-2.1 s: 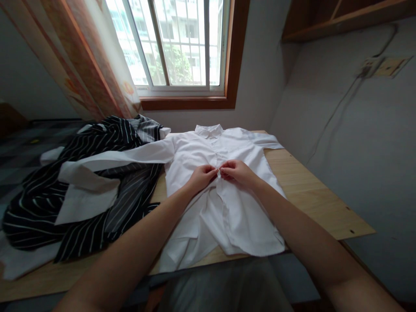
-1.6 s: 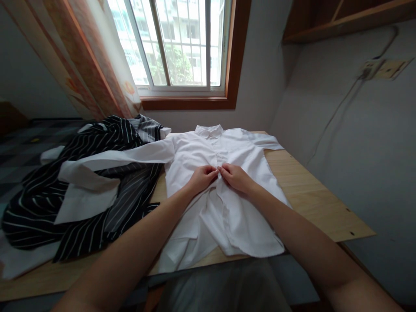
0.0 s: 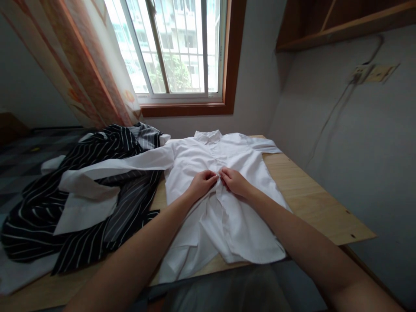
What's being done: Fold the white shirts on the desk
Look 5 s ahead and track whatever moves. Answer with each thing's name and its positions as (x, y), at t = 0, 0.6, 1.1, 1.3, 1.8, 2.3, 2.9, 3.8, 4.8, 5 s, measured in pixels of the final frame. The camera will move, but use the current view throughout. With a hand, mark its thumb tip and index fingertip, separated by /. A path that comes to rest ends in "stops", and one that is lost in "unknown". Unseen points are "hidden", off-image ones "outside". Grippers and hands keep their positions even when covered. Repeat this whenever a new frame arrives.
white button-up shirt: (218, 188) (217, 188) (215, 175) stops
left hand: (220, 177)/(216, 182) (205, 190)/(205, 187) (194, 181)/(198, 179) (201, 186)/(203, 184) (192, 184)/(197, 186) (197, 192)/(194, 192) (197, 192)/(195, 195) (223, 202)/(216, 205) (219, 201)/(215, 203) (219, 200)/(214, 203)
right hand: (220, 174)/(223, 180) (225, 185)/(226, 187) (224, 181)/(222, 173) (225, 181)/(222, 176) (216, 179)/(220, 184) (223, 198)/(226, 198) (221, 196)/(224, 192) (224, 189)/(225, 190) (222, 200)/(223, 202) (223, 202)/(223, 202)

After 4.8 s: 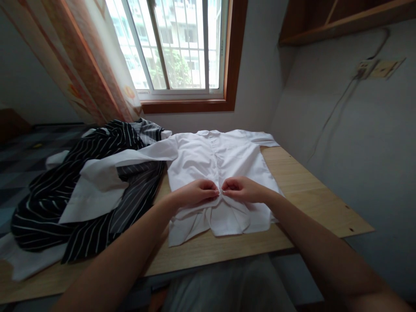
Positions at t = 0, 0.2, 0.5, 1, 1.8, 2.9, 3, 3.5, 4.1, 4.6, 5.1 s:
left hand: (220, 195)/(216, 198) (220, 195)/(215, 198) (221, 194)/(216, 198) (221, 194)/(214, 200) (220, 189)/(214, 197) (222, 185)/(217, 190) (222, 185)/(216, 189) (221, 183)/(216, 186) (219, 184)/(216, 182) (222, 183)/(218, 168) (218, 184)/(220, 172)
right hand: (223, 194)/(224, 196) (224, 196)/(224, 196) (224, 193)/(224, 197) (221, 193)/(222, 196) (218, 192)/(225, 196) (217, 193)/(226, 199) (217, 193)/(227, 199) (216, 194)/(227, 199) (215, 190)/(225, 198) (220, 181)/(227, 190) (220, 179)/(225, 189)

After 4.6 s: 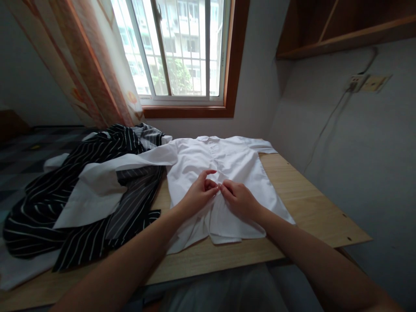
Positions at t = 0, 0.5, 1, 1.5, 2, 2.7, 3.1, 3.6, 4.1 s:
white button-up shirt: (218, 177) (220, 177) (219, 180) (219, 180) (219, 181) (221, 182) (220, 184) stops
left hand: (222, 189)/(218, 174) (218, 190)/(219, 177) (200, 190)/(202, 194) (183, 232)/(174, 219) (179, 232)/(173, 223) (124, 227)/(140, 210) (147, 255)/(170, 242) (201, 240)/(203, 240) (202, 262)/(192, 271)
right hand: (220, 187)/(227, 196) (220, 185)/(225, 195) (235, 192)/(237, 194) (263, 223)/(257, 218) (287, 226)/(276, 217) (319, 200)/(309, 198) (300, 228)/(296, 226) (250, 252)/(243, 242) unknown

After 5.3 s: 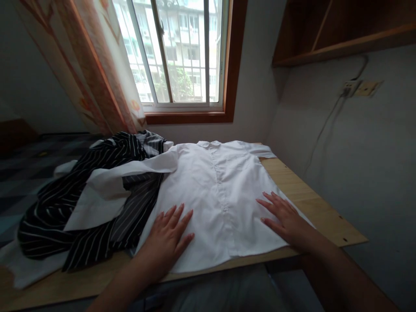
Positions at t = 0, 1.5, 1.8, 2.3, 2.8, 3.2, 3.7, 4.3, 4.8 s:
white button-up shirt: (220, 190) (225, 204) (229, 211) (227, 213) (227, 213) (226, 211) (224, 232) (228, 227) (228, 227)
left hand: (190, 232)/(192, 213) (217, 207)/(217, 192) (222, 229)/(218, 205) (220, 190)/(217, 179) (207, 181)/(204, 174) (191, 177)/(187, 171) (201, 192)/(199, 182) (202, 175)/(198, 169) (199, 176)/(194, 170)
right hand: (265, 217)/(258, 204) (249, 193)/(249, 183) (261, 202)/(259, 191) (226, 191)/(224, 182) (235, 173)/(236, 167) (249, 174)/(251, 168) (245, 195)/(242, 185) (233, 173)/(234, 167) (240, 168)/(241, 163)

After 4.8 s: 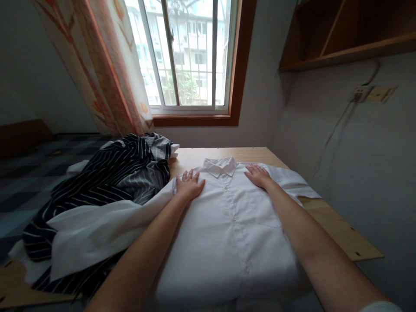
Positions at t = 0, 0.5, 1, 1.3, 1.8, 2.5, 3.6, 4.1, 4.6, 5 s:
left hand: (204, 179)/(199, 173) (204, 178)/(199, 171) (195, 175)/(190, 169) (187, 171)/(180, 172) (183, 163)/(179, 169) (187, 165)/(183, 166) (186, 167)/(182, 168) (189, 163)/(186, 166) (188, 159)/(184, 160) (186, 163)/(187, 164)
right hand: (246, 172)/(246, 167) (231, 173)/(233, 168) (241, 170)/(244, 166) stops

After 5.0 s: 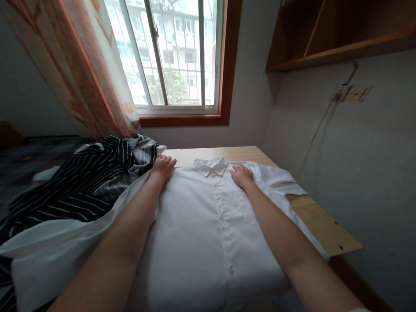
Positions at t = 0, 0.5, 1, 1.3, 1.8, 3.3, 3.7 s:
white button-up shirt: (224, 234) (225, 235) (225, 235) (225, 235) (225, 234) (229, 250) (245, 259)
left hand: (173, 166)/(175, 166) (202, 178)/(196, 172) (192, 176)/(187, 169) (192, 176)/(186, 169) (176, 172)/(173, 171) (215, 180)/(222, 181) (229, 195)/(239, 178)
right hand: (232, 171)/(233, 167) (232, 171)/(234, 167) (233, 170)/(236, 166) (241, 168)/(246, 164) (253, 169)/(248, 166) (219, 210)/(215, 205) (219, 278)/(203, 263)

